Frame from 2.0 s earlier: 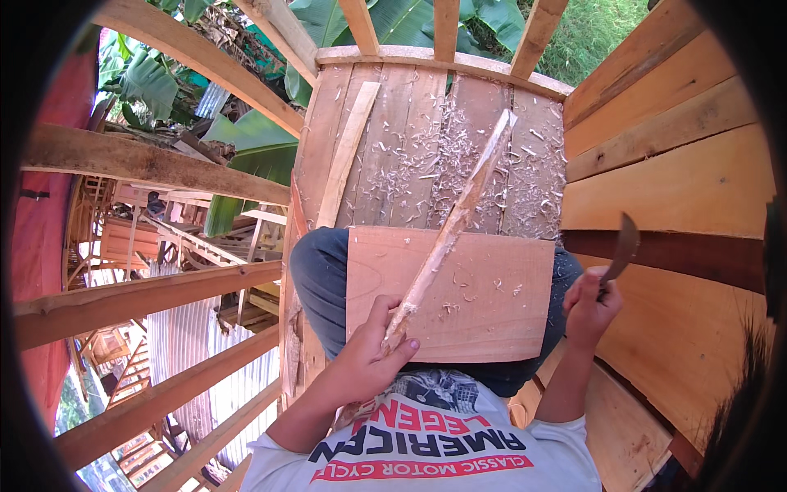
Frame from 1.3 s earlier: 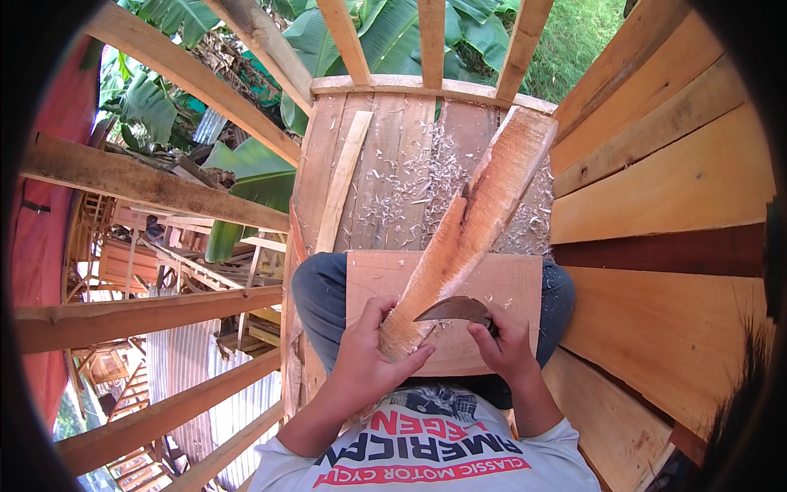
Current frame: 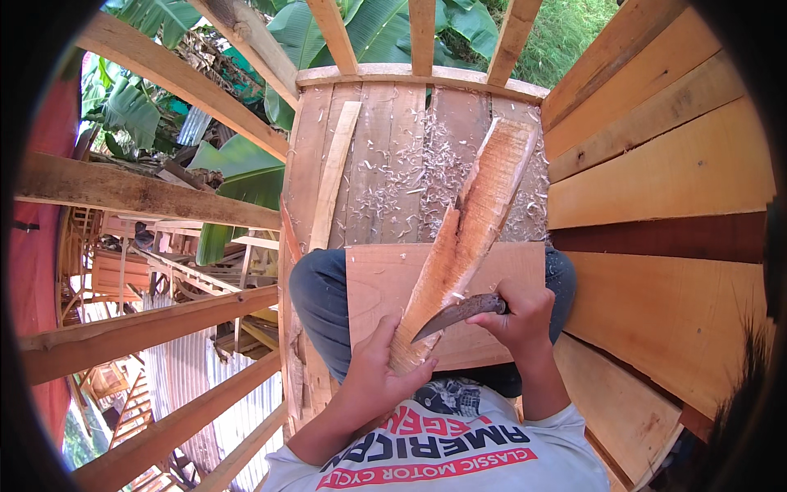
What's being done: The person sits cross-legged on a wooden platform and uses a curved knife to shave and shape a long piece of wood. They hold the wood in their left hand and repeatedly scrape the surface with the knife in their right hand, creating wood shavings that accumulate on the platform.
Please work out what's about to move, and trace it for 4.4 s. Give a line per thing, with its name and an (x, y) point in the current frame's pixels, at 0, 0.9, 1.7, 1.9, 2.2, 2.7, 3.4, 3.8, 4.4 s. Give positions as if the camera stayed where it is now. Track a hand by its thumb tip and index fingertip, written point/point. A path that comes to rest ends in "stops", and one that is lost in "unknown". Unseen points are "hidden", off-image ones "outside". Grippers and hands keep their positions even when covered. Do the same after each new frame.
long wooden plank with a dark crack: (457, 258) (466, 259) (467, 242) (483, 244) (479, 243) (473, 247) (477, 259) (483, 258) (483, 261)
curved knife: (465, 310) (485, 290) (481, 278) (499, 273) (529, 256) (620, 230) (631, 233) (507, 273) (483, 290)
left hand: (434, 361)/(414, 319) (441, 364)/(428, 322) (443, 340)/(437, 295) (459, 339)/(455, 292) (462, 330)/(456, 284) (453, 335)/(448, 294) (456, 348)/(452, 305) (463, 347)/(457, 297) (457, 351)/(452, 306)
right hand: (460, 322)/(507, 308) (475, 298)/(525, 279) (493, 318)/(491, 319) (502, 292)/(511, 295) (520, 308)/(525, 308) (579, 254)/(575, 264) (591, 264)/(585, 270) (508, 318)/(505, 325) (506, 316)/(502, 335)

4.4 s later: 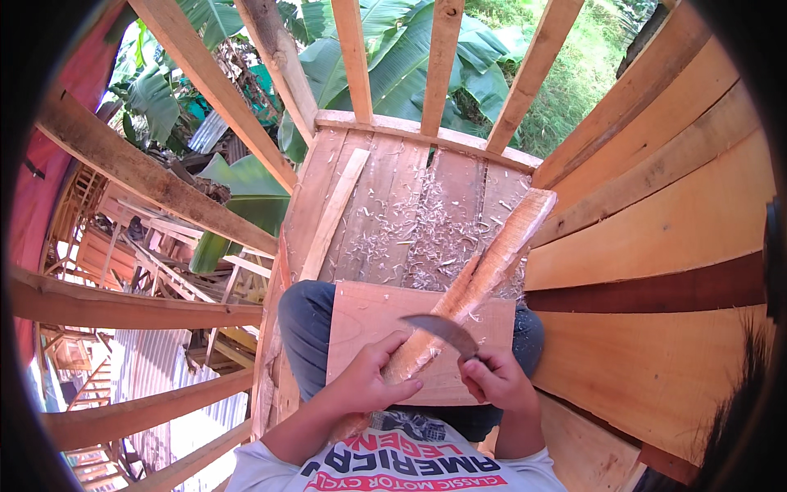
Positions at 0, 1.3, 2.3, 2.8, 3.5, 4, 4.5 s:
long wooden plank with a dark crack: (455, 307) (411, 298) (467, 327) (447, 314) (445, 309) (458, 318) (430, 304)
curved knife: (453, 333) (485, 314) (525, 298) (495, 330) (452, 341) (449, 355) (460, 350)
left hand: (423, 383)/(423, 344) (390, 379)/(390, 341) (427, 399)/(429, 351) (423, 386)/(426, 374) (421, 402)/(438, 367) (414, 407)/(432, 377) (402, 402)/(417, 372)
right hand: (471, 357)/(466, 375) (488, 344)/(483, 364) (466, 341)/(487, 340) (470, 348)/(474, 365) (447, 354)/(466, 353) (440, 364)/(483, 351) (460, 354)/(486, 356)

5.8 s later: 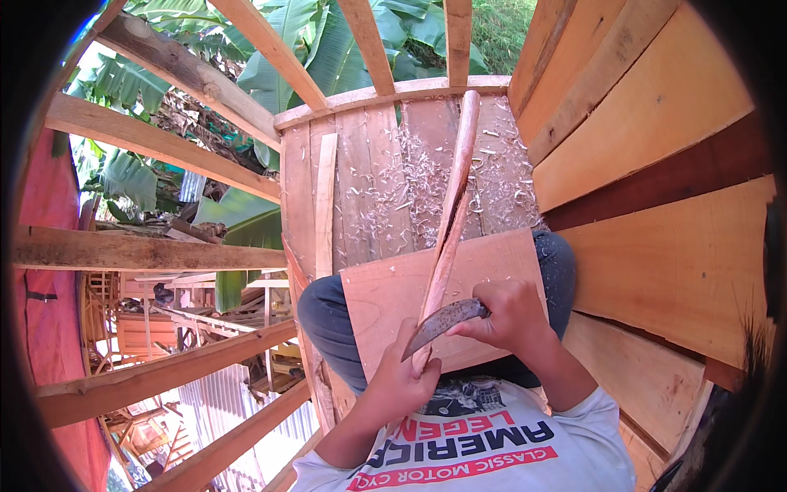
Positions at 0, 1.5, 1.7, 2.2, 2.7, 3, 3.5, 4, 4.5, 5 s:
long wooden plank with a dark crack: (443, 268) (458, 269) (468, 277) (455, 267) (462, 273) (459, 276) (453, 273) (452, 271) (441, 277) (431, 261)
curved knife: (448, 319) (485, 298) (511, 256) (473, 322) (475, 323) (475, 320) (470, 316) (470, 310) (517, 246) (461, 298)
left hand: (436, 362)/(431, 333) (457, 361)/(420, 319) (453, 372)/(422, 325) (450, 361)/(425, 325) (460, 371)/(422, 342) (458, 373)/(420, 337) (454, 371)/(424, 335) (451, 371)/(425, 334) (440, 371)/(424, 339) (440, 365)/(420, 327)
right hand: (446, 333)/(486, 311) (455, 311)/(458, 302) (460, 292)/(459, 286) (465, 331)/(485, 322) (470, 327)/(511, 310) (470, 324)/(509, 305) (465, 329)/(511, 302) (463, 320)/(510, 295) (506, 264)/(533, 259) (456, 308)/(502, 295)

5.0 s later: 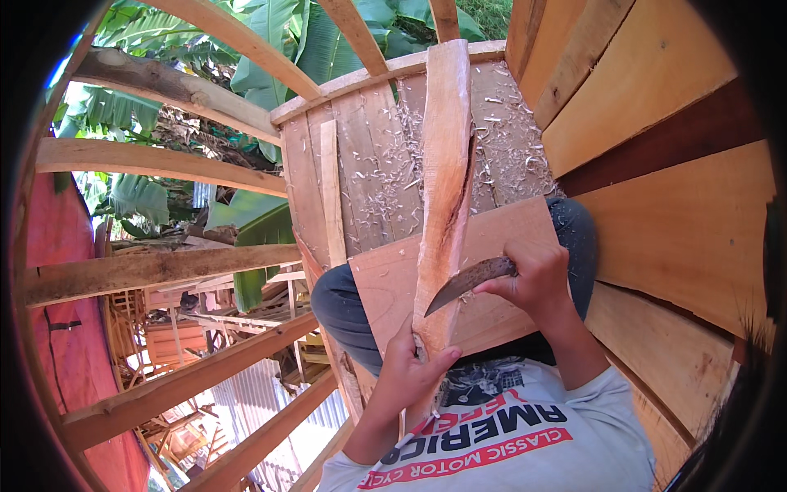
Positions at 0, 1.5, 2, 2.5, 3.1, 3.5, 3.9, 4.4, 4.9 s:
long wooden plank with a dark crack: (440, 240) (464, 249) (437, 226) (463, 236) (453, 235) (436, 243) (451, 237) (450, 234) (446, 227)
curved knife: (475, 277) (555, 168) (466, 289) (482, 303) (471, 284) (506, 260) (472, 284) (471, 282) (472, 291)
left hand: (458, 350)/(435, 310) (472, 350)/(446, 311) (456, 345)/(426, 297) (466, 358)/(438, 304) (463, 354)/(439, 298) (455, 351)/(428, 301) (463, 351)/(435, 296) (461, 350)/(436, 295) (453, 351)/(429, 293)
right hand: (470, 289)/(519, 271) (533, 203)/(554, 215) (499, 321)/(500, 329) (514, 322)/(526, 336) (499, 306)/(503, 313) (525, 289)/(533, 309) (496, 302)/(505, 318) (494, 308)/(494, 318) (498, 323)/(496, 336)

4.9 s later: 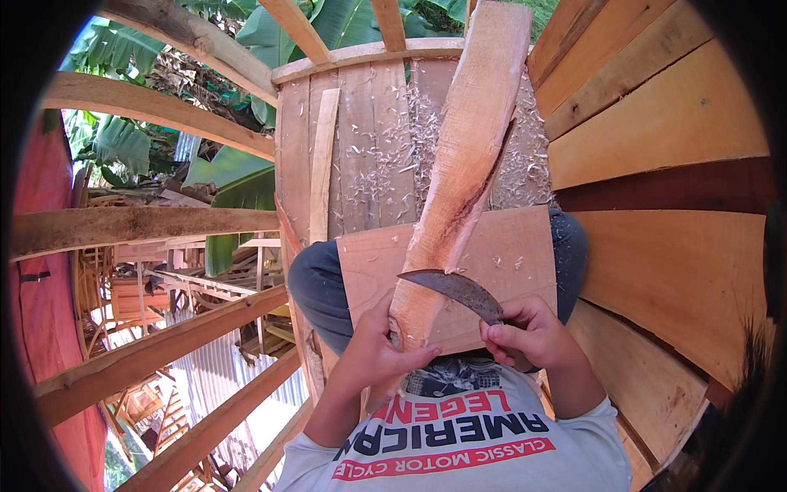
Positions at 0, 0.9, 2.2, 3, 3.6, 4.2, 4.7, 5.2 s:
long wooden plank with a dark crack: (448, 221) (437, 238) (442, 233) (464, 217) (439, 216) (499, 227) (431, 207) (468, 213)
curved knife: (467, 293) (541, 230) (477, 285) (481, 285) (566, 219) (480, 274) (588, 215) (479, 277)
left hand: (438, 351)/(419, 287) (442, 350)/(425, 298) (439, 345)/(422, 288) (450, 348)/(438, 283) (434, 338)/(417, 274) (457, 345)/(449, 284) (433, 328)/(413, 268) (449, 339)/(437, 278)
right hand: (490, 330)/(485, 342) (528, 274)/(521, 287) (486, 321)/(492, 336) (491, 326)/(490, 337) (535, 277)/(534, 289) (479, 321)/(482, 326) (555, 264)/(554, 279) (489, 307)/(492, 314)

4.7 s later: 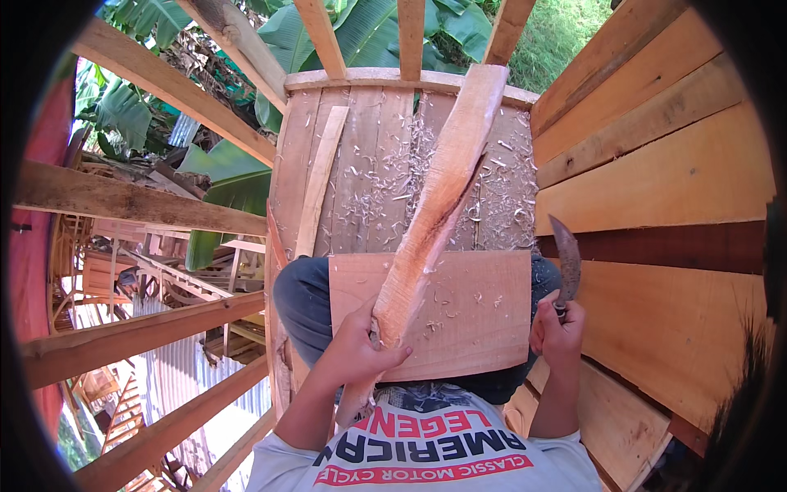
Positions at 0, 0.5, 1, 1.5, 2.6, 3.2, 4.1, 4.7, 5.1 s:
long wooden plank with a dark crack: (424, 240) (458, 250) (454, 252) (468, 269) (461, 250) (449, 259) (457, 262) (484, 276) (477, 273)
curved knife: (568, 263) (460, 311) (463, 325) (579, 248) (455, 324) (608, 253) (472, 320) (477, 312) (517, 306)
left hand: (412, 354)/(398, 295) (428, 366)/(421, 308) (424, 364)/(415, 307) (426, 378)/(420, 317) (427, 368)/(419, 308) (425, 373)/(415, 313) (434, 371)/(425, 317) (442, 385)/(436, 328) (440, 379)/(433, 323)
right hand: (533, 306)/(530, 319) (467, 340)/(469, 346) (479, 355)/(481, 365) (538, 287)/(536, 308) (478, 346)/(482, 357) (563, 277)/(555, 298) (480, 345)/(489, 352) (478, 321)/(489, 331) (502, 344)/(510, 348)

